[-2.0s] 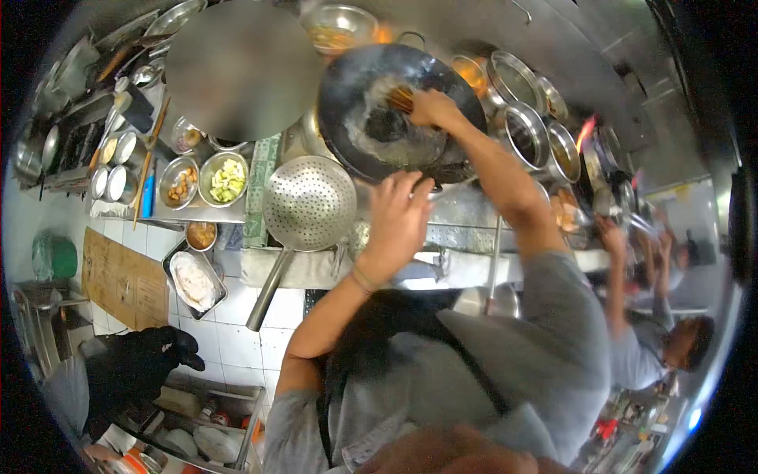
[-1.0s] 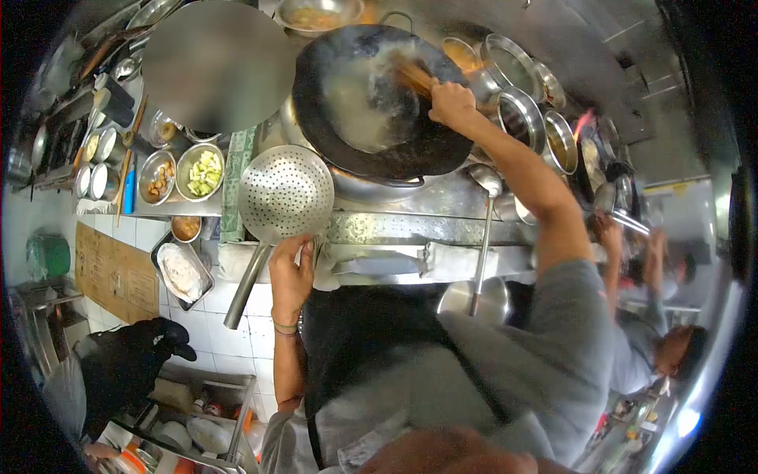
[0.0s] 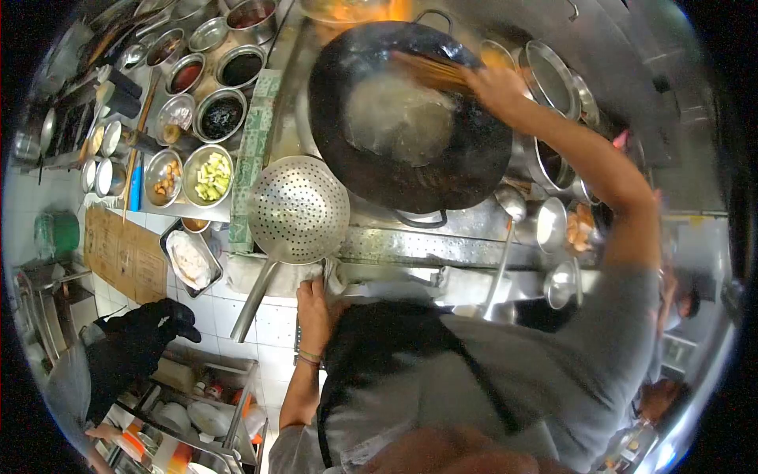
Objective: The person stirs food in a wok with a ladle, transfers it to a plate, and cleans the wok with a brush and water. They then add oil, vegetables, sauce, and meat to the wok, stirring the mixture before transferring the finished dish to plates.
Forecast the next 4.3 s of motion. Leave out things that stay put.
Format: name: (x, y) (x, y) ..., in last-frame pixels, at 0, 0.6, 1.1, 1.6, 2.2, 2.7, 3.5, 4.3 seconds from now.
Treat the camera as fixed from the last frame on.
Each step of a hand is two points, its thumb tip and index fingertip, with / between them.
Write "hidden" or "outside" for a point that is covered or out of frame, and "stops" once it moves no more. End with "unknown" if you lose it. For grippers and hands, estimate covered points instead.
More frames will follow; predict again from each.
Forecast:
bamboo wok brush: (444, 76) (423, 100) (406, 95) (381, 99) (347, 92) (390, 163) (424, 147) (467, 140)
white cloth: (330, 276) (330, 276) (305, 286) (241, 276) (203, 291) (181, 331) (328, 254) (401, 213)
left hand: (342, 304)/(321, 276) (341, 296)/(324, 275) (296, 295)/(286, 282) (234, 294)/(230, 275) (182, 308)/(186, 277) (162, 349)/(186, 310) (332, 242)/(350, 241) (400, 199)/(407, 204)
right hand: (481, 84)/(470, 71) (457, 100)/(457, 91) (439, 113)/(443, 106) (403, 122)/(415, 111) (366, 136)/(379, 127) (413, 171)/(413, 147) (443, 165)/(445, 161) (484, 151)/(486, 142)

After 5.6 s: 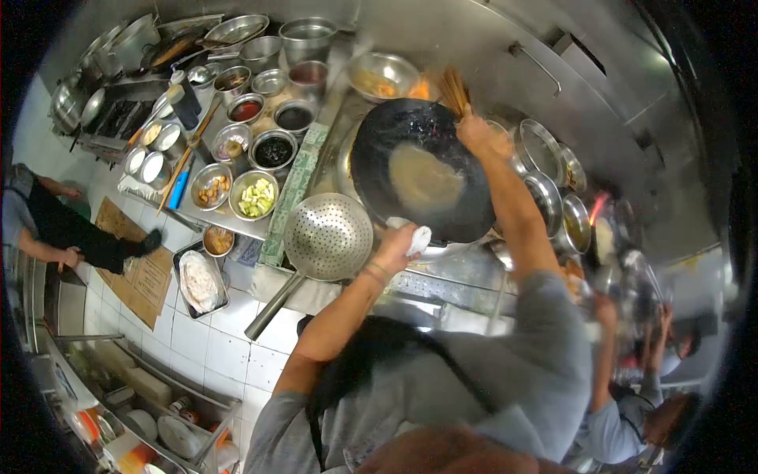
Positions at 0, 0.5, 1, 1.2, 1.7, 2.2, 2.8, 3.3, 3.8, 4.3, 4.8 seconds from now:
black wok: (422, 171) (424, 170) (429, 169) (430, 171) (428, 174) (424, 192) (336, 125) (337, 60) (367, 43) (354, 106) (426, 170)
bamboo wok brush: (457, 97) (457, 137) (406, 162) (429, 207) (507, 265) (478, 291) (479, 284) (484, 285) (481, 285) (484, 286) (561, 68)
white cloth: (415, 237) (417, 236) (415, 234) (414, 236) (409, 238) (376, 271) (288, 186) (304, 74) (359, 43) (289, 149) (407, 239)
left hand: (415, 224)/(420, 228) (415, 223)/(421, 228) (413, 222)/(419, 226) (412, 217)/(420, 226) (422, 217)/(420, 224) (388, 258)/(384, 264) (299, 172)/(301, 179) (309, 65)/(312, 73) (361, 35)/(361, 38) (302, 135)/(304, 142) (408, 226)/(410, 229)
right hand: (462, 117)/(474, 100) (445, 171)/(458, 156) (414, 189)/(417, 172) (451, 226)/(443, 201) (491, 298)/(514, 281) (471, 318)/(483, 305) (470, 313)/(484, 303) (473, 312)/(488, 303) (468, 312)/(486, 303) (473, 320)/(488, 312) (521, 120)/(557, 98)

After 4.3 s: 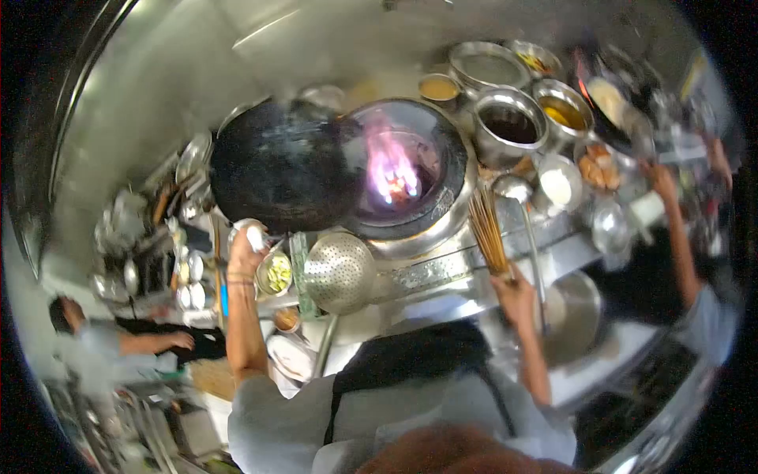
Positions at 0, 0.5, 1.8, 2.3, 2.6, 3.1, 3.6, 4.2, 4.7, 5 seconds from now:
black wok: (289, 165) (369, 173) (366, 174) (385, 169) (382, 173) (370, 170) (371, 173) (370, 170) (375, 172) (377, 174)
bamboo wok brush: (490, 238) (361, 5) (391, 181) (443, 146) (399, 188) (384, 232) (429, 31) (394, 156) (416, 142) (391, 149)
white cloth: (253, 236) (382, 243) (371, 272) (367, 273) (370, 278) (356, 274) (365, 253) (379, 241) (389, 241) (386, 242)
left hand: (256, 220)/(260, 224) (379, 231)/(380, 233) (371, 257)/(372, 258) (378, 268)/(375, 264) (378, 271)/(376, 272) (359, 266)/(352, 261) (365, 239)/(367, 241) (377, 227)/(380, 228) (389, 227)/(387, 232) (384, 227)/(384, 230)
right hand: (495, 277)/(512, 259) (369, 83)/(383, 32) (418, 205)/(413, 175) (429, 190)/(449, 165) (423, 223)/(419, 200) (421, 255)/(416, 224) (421, 47)/(429, 13) (417, 160)/(414, 141) (432, 150)/(427, 135) (416, 162)/(413, 146)

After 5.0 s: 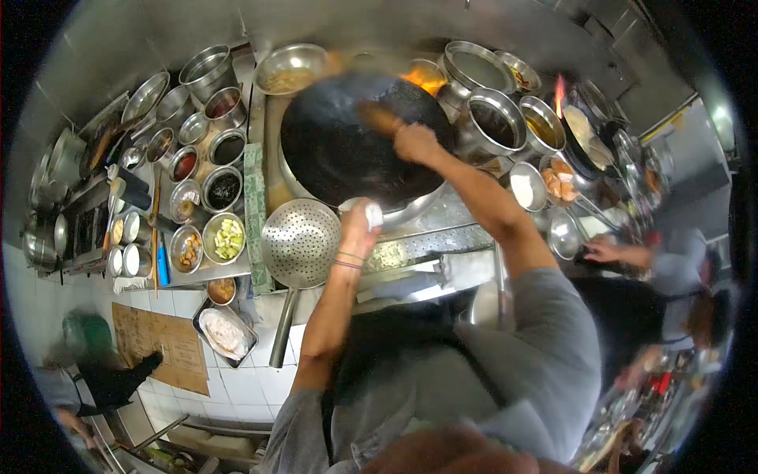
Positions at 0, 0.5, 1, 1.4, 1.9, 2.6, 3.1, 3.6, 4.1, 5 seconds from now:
bamboo wok brush: (385, 121) (394, 157) (464, 115) (467, 216) stops
white cloth: (371, 214) (367, 214) (348, 204) (356, 206) (359, 211) (342, 283) (349, 303) stops
long steel ladle: (499, 261) (499, 261) (499, 261) (499, 261) (488, 249) (565, 161) (565, 163) (443, 185) (478, 239) (494, 279)
left hand: (369, 198)/(370, 202) (367, 198)/(368, 202) (354, 193)/(362, 196) (365, 188)/(371, 197) (358, 196)/(366, 201) (356, 294)/(337, 275) (375, 275)/(349, 257) (403, 209)/(391, 215) (398, 207)/(385, 213) (409, 205)/(383, 193)
right hand: (407, 140)/(407, 123) (439, 166)/(432, 150) (474, 168)/(477, 154) (464, 254)/(469, 248) (493, 282)/(501, 272) (554, 193)/(557, 193) (561, 177)/(563, 170) (454, 221)/(461, 200) (471, 280)/(482, 264) (529, 471)/(522, 468)

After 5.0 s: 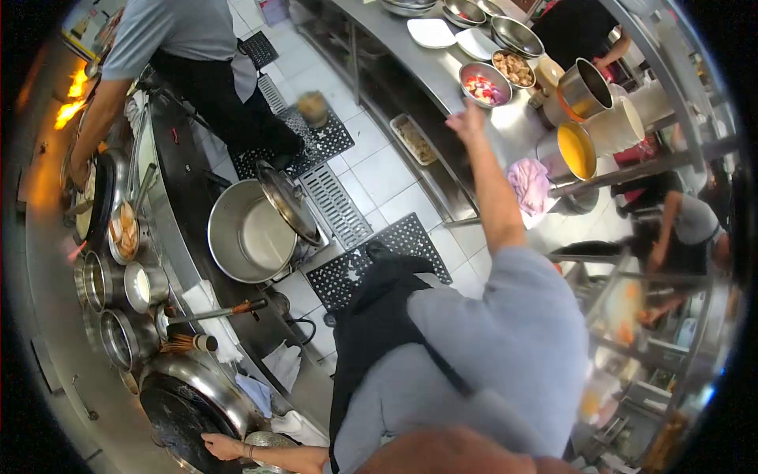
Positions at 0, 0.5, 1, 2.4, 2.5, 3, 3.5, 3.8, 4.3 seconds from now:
black wok: (189, 424) (195, 429) (211, 435) (190, 427) (194, 426) (199, 431) (195, 430) stops
long steel ladle: (207, 314) (207, 314) (207, 314) (207, 314) (207, 314) (207, 314) (190, 319) (194, 321) (191, 325)
shallow steel bowl: (484, 84) (380, 153) outside (503, 128) (516, 127) hidden hidden hidden hidden
chopped red and yellow vegetables: (482, 88) (392, 142) (178, 386) (192, 424) (191, 425) (202, 422) (198, 440) stops
left hand: (199, 434)/(206, 440) (216, 433)/(217, 432) (240, 437)/(247, 437) (210, 436)/(216, 438) (214, 431)/(217, 433) (201, 446)/(208, 447) (219, 453)/(226, 453) (226, 460)/(222, 459) outside
right hand: (463, 99)/(460, 108) (410, 142)/(405, 144) (181, 396)/(166, 399) (500, 138)/(499, 136) (508, 136)/(498, 138) (255, 275)/(246, 266) (229, 309)/(224, 297) (229, 310)/(221, 300) (227, 312)/(218, 309)

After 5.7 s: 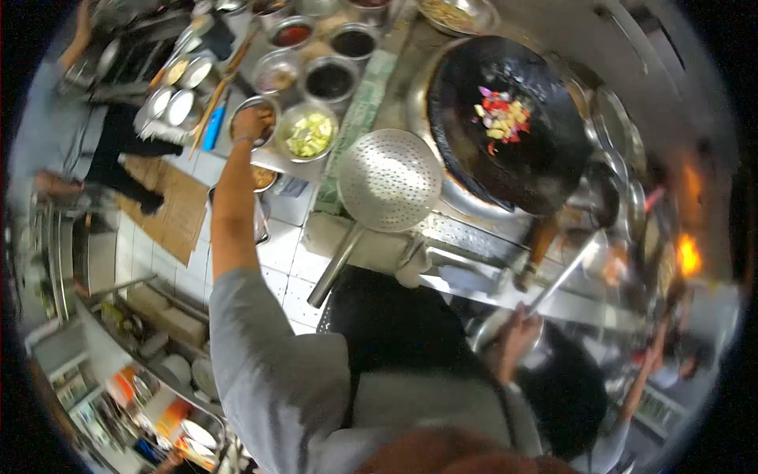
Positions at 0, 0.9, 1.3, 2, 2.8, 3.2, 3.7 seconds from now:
long steel ladle: (566, 270) (552, 202) (449, 42) (537, 211) (573, 193) (397, 6) (377, 1)
chopped red and yellow vegetables: (502, 117) (502, 117) (502, 117) (510, 131) (488, 148) hidden hidden
left hand: (266, 119)/(258, 116) (398, 148)/(396, 124) (227, 244)/(228, 239) (467, 214)/(477, 195) (514, 221)/(512, 214) (355, 258)/(356, 240) (212, 317)/(207, 311)
right hand: (523, 303)/(522, 312) (525, 252)/(523, 258) (453, 75)/(455, 90) (503, 256)/(498, 244) (556, 242)/(545, 230) (402, 28)/(405, 37) (376, 8)/(379, 16)

